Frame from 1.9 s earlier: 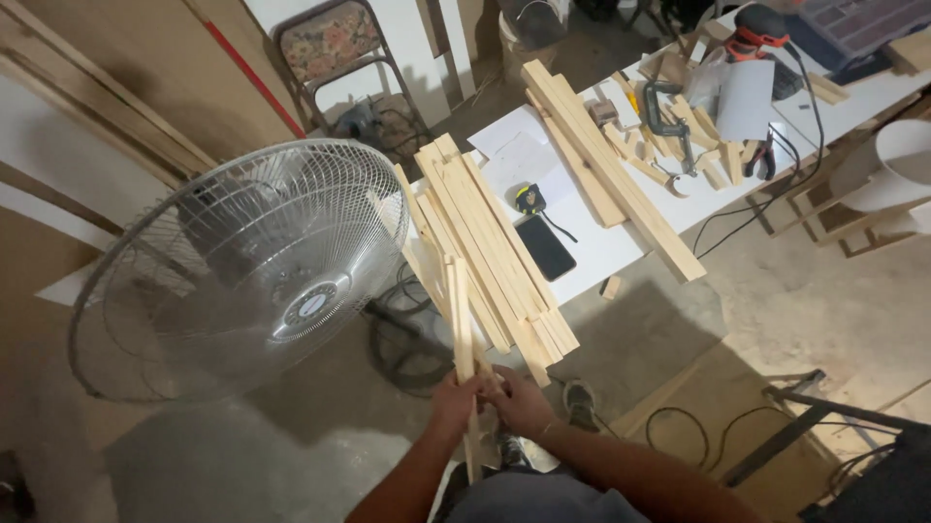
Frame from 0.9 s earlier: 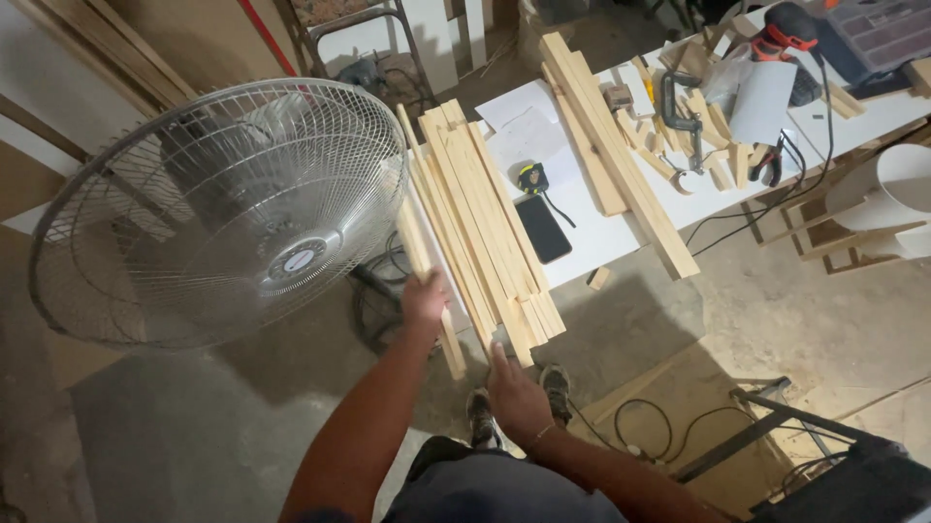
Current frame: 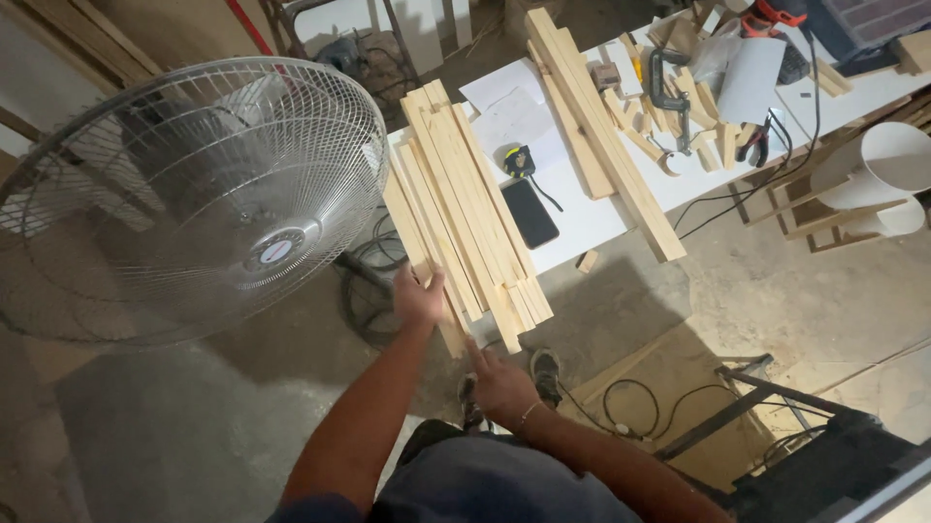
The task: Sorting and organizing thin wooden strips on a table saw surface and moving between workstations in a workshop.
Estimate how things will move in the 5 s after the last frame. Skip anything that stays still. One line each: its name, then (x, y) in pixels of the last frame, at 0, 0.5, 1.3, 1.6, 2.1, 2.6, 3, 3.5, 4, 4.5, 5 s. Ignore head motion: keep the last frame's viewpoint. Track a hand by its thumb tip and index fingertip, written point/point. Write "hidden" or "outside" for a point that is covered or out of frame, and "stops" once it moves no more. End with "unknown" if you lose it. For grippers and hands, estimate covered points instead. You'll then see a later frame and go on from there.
long thin wooden strip: (416, 259) (424, 255) (421, 247) (428, 249) (413, 230) stops
long thin wooden strip: (429, 254) (441, 267) (437, 239) (440, 241) (411, 194) stops
left hand: (439, 269)/(408, 263) (445, 273)/(418, 263) (493, 336)/(455, 293) (494, 385)/(483, 330) (475, 327)/(456, 279) (473, 318)/(455, 275) (473, 317)/(461, 276) (492, 347)/(473, 302) (538, 367)/(517, 338) (495, 328)/(480, 309) (474, 338)/(467, 317)
right hand: (474, 380)/(467, 336) (497, 355)/(501, 322) (490, 325)/(491, 295) (520, 354)/(517, 346) (563, 398)/(567, 383) (643, 469)/(645, 459) outside/(683, 520) (746, 521)/outside (710, 430)/(700, 413) (565, 332)/(565, 293) (487, 289)/(492, 238)

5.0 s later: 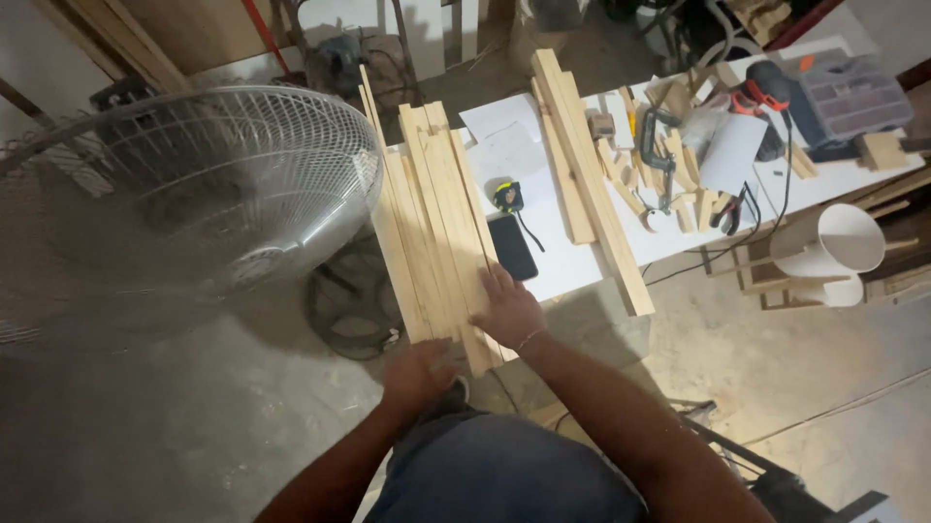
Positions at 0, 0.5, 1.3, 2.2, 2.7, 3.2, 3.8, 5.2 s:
bundle of wooden strips: (473, 232) (476, 232) (475, 238) (485, 232) (489, 245) (498, 263) (540, 234) outside
left hand: (451, 368)/(445, 345) (451, 349)/(443, 329) (485, 322)/(482, 293) (486, 322)/(483, 291) (501, 291)/(486, 272) (506, 245)/(517, 260) (559, 291)/(565, 270) outside
right hand: (471, 321)/(482, 270) (494, 310)/(500, 289) (492, 302)/(517, 309) (494, 309)/(516, 295) (502, 308)/(513, 295) (522, 332)/(532, 324) (571, 422)/(616, 374) outside

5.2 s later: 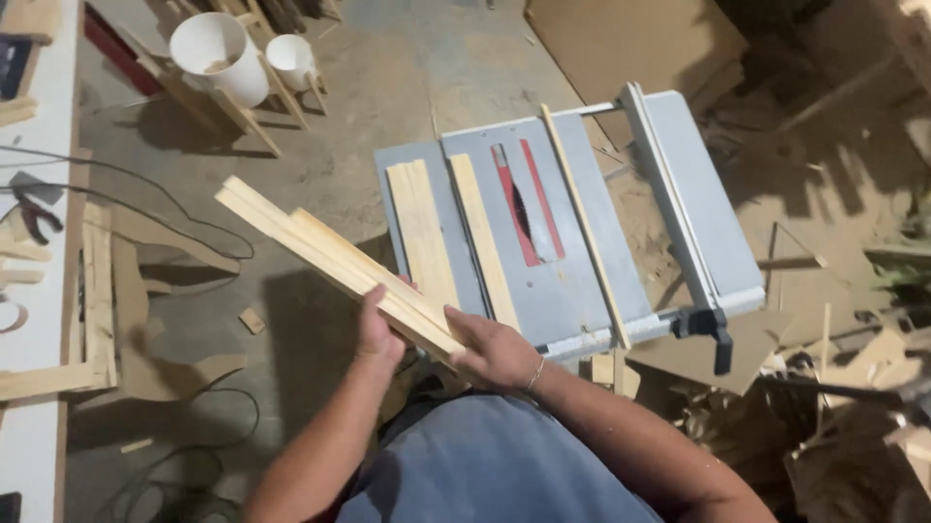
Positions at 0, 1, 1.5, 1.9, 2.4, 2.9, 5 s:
bundle of wooden strips: (349, 273) (184, 407) (216, 377) (227, 369) (290, 315) (421, 325) (384, 357)
wide set of side-by-side wooden strips: (422, 235) (410, 184) (409, 192) stops
short thin wooden strip: (479, 243) (479, 243) (473, 230) (460, 183) stops
short thin wooden strip: (489, 240) (489, 240) (482, 226) (469, 179) stops
long narrow wooden strip: (585, 225) (585, 225) (585, 225) (585, 225) (590, 220) (587, 210) outside
left hand: (385, 285)/(392, 277) (192, 396)/(196, 380) (219, 369)/(235, 353) (209, 358)/(230, 340) (286, 309)/(298, 294) (415, 300)/(416, 301) outside
right hand: (452, 357)/(449, 309) (410, 294)/(389, 259) (479, 255)/(486, 254) (483, 220)/(499, 215) (625, 310)/(626, 321) (634, 330)/(633, 340) unknown

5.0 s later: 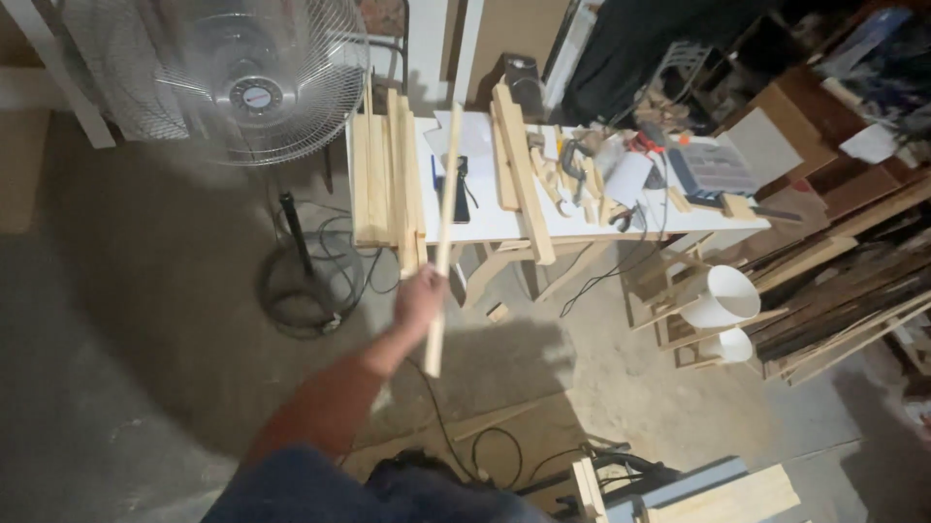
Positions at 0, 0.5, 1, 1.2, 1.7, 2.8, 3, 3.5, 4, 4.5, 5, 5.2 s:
bundle of wooden strips: (589, 491) (589, 491) (589, 491) (589, 491) (589, 491) outside outside outside outside outside outside outside
long narrow wooden strip: (445, 240) (363, 153) (373, 134) hidden hidden hidden hidden hidden hidden hidden hidden hidden
left hand: (442, 279)/(441, 290) (365, 184)/(358, 186) (376, 178)/(366, 178) (361, 187)/(356, 188) (457, 319)/(460, 315) outside outside outside outside/(622, 518) outside/(625, 502) outside/(605, 506) outside/(619, 502)

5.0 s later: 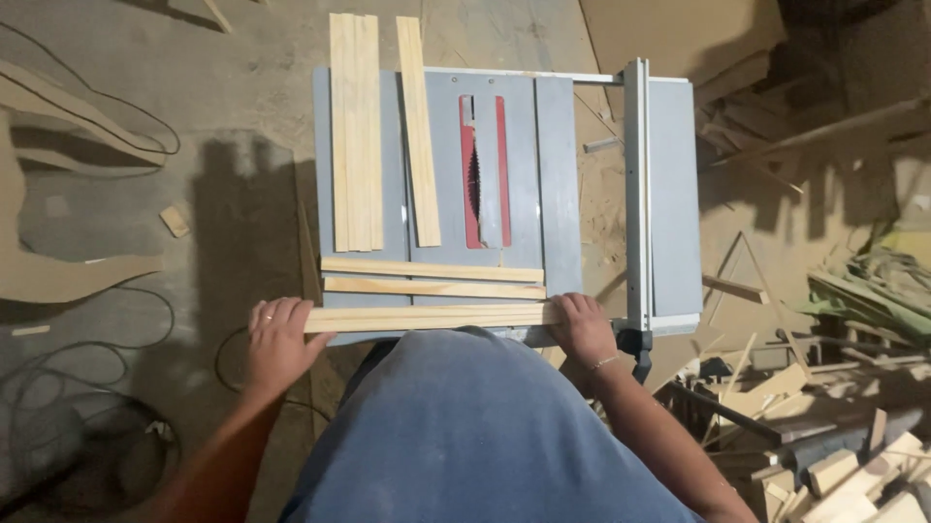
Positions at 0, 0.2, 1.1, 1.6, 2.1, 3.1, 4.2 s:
left hand: (332, 337)/(311, 304) (336, 320)/(311, 286) (319, 282)/(315, 271) (328, 286)/(322, 280) (318, 282)/(309, 279) (253, 309)/(254, 308) (251, 336)/(250, 332)
right hand: (550, 331)/(553, 299) (549, 320)/(551, 287) (549, 277)/(549, 269) (543, 276)/(545, 271) (550, 283)/(555, 272) (576, 308)/(575, 298) (422, 243)/(438, 211)

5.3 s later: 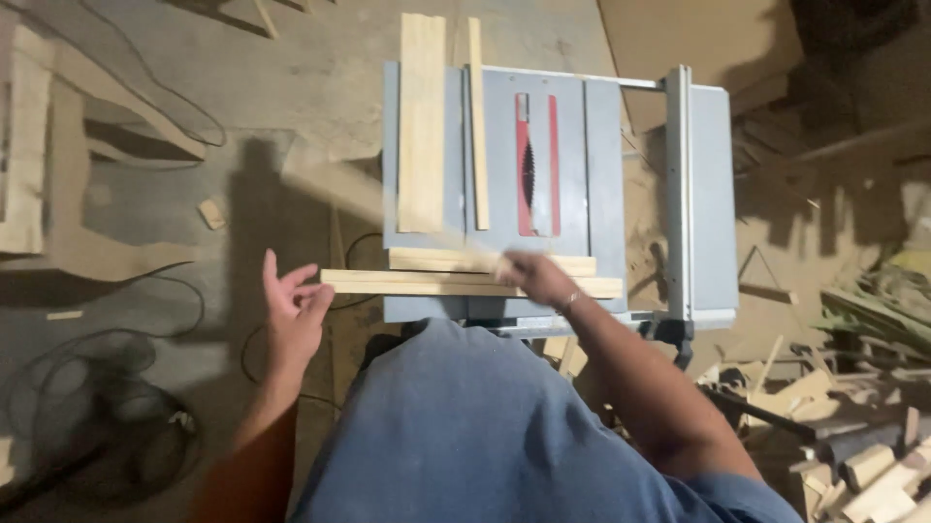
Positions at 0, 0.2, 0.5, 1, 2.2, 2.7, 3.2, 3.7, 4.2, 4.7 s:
pair of short wooden strips: (492, 263) (492, 263) (492, 263) (497, 263) (501, 244) (517, 233) (477, 187) (480, 82) (546, 217) (511, 239)
short thin wooden strip: (400, 218) (422, 278) (476, 257) (494, 252) (507, 260) stops
left hand: (327, 282)/(279, 259) (359, 260)/(356, 255) (377, 244)/(367, 245) (399, 250)/(388, 242) (411, 255)/(408, 246) (417, 233)/(412, 227) (400, 183)/(368, 153) (522, 161)/(510, 157) (483, 243)/(481, 238) (428, 256)/(421, 234)
right hand: (496, 273)/(497, 265) (514, 317)/(515, 314) (582, 276)/(582, 276) (593, 256)/(596, 256) (583, 250)/(584, 239) (600, 258)/(598, 230) (592, 251)/(600, 225) (534, 227)/(556, 200) (589, 230)/(602, 168) (611, 248)/(607, 218)

